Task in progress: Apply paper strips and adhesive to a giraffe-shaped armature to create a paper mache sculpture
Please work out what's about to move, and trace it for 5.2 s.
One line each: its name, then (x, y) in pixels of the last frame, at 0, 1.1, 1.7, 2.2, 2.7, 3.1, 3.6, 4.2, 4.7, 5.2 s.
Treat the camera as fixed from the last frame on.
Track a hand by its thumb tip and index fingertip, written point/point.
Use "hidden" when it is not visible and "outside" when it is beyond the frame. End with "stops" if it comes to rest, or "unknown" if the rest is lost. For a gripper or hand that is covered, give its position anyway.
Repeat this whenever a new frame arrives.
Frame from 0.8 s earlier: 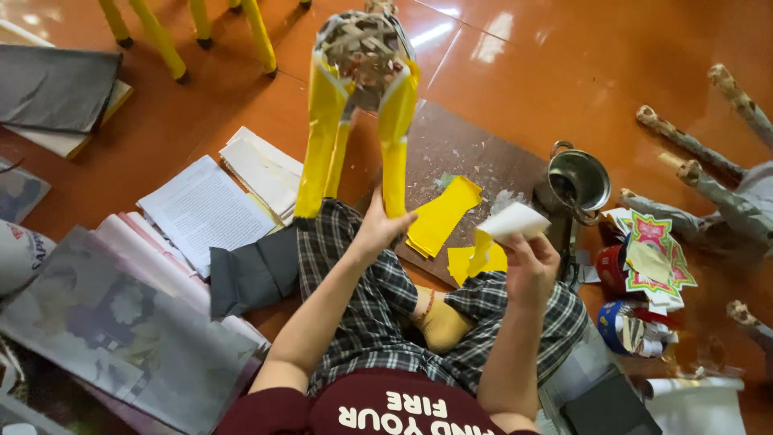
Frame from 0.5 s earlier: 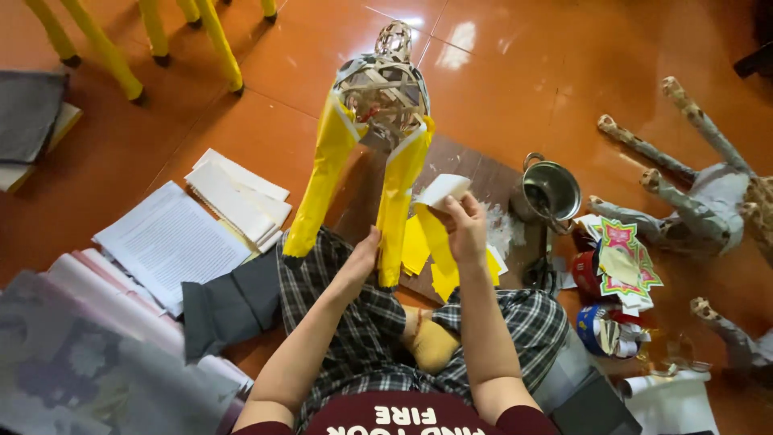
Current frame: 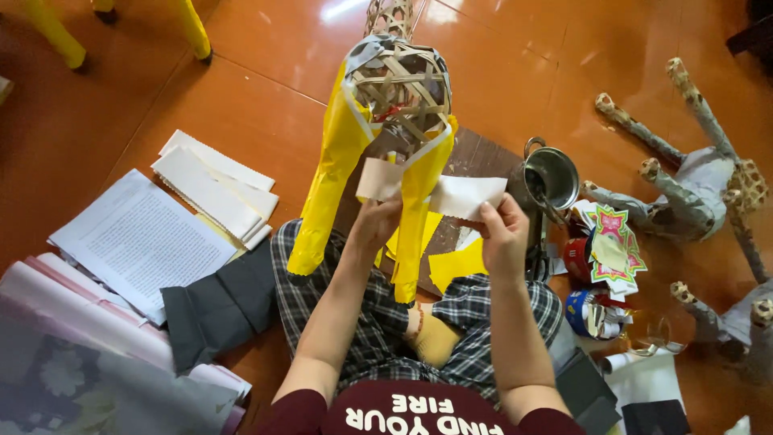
bamboo giraffe armature with yellow legs: (389, 121) (388, 115) (386, 107) (375, 103) (372, 98) (373, 94) (369, 101) stops
yellow paper strip with white back: (435, 191) (396, 174) (392, 169) (390, 152) (435, 136) (421, 142) (421, 149) (420, 146) (416, 150) (421, 159)
left hand: (387, 195)/(395, 180) (394, 168)/(421, 187) (379, 161)/(389, 176) (406, 159)/(399, 149) (428, 177)/(442, 131) (437, 178)/(440, 135) (403, 135)/(411, 110) (439, 175)/(385, 130) (437, 191)/(397, 129) (432, 196)/(398, 137)
right hand: (485, 203)/(483, 199) (416, 167)/(425, 170) (398, 198)/(410, 176) (482, 142)/(453, 138) (455, 143)/(450, 145) (436, 130)/(423, 136) (441, 130)/(420, 131) (448, 120)/(444, 122) (430, 111)/(436, 104) (415, 135)/(455, 97)

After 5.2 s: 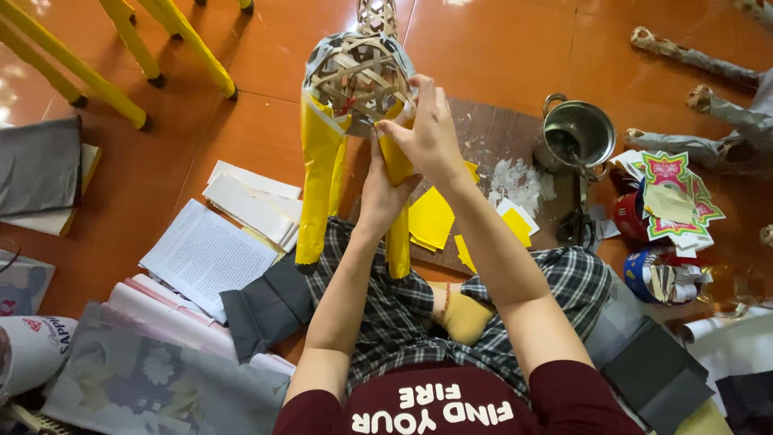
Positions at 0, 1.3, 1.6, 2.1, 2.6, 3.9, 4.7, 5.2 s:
bamboo giraffe armature with yellow legs: (359, 109) (343, 138) stops
stack of yellow and white paper strips: (434, 214) (469, 179) (482, 189) (491, 208) (501, 203) (455, 199) (462, 199) (469, 206)
wooden glue brush: (577, 161) (577, 161) (577, 161) (615, 165) (607, 165) (461, 242) (499, 224) (498, 182)
left hand: (418, 180)/(376, 132) (415, 229)/(429, 206) (452, 239)/(455, 211) (458, 239)/(455, 227) (452, 228)/(451, 223) (439, 238)/(432, 240) (440, 235)/(433, 240) (443, 245)/(436, 248)
right hand: (382, 126)/(409, 81) (449, 233)/(444, 228) (482, 213)/(477, 208) (603, 183)/(603, 190) (612, 185)/(607, 186) (476, 301)/(473, 275) (499, 265)/(500, 262) (490, 221)/(490, 216)

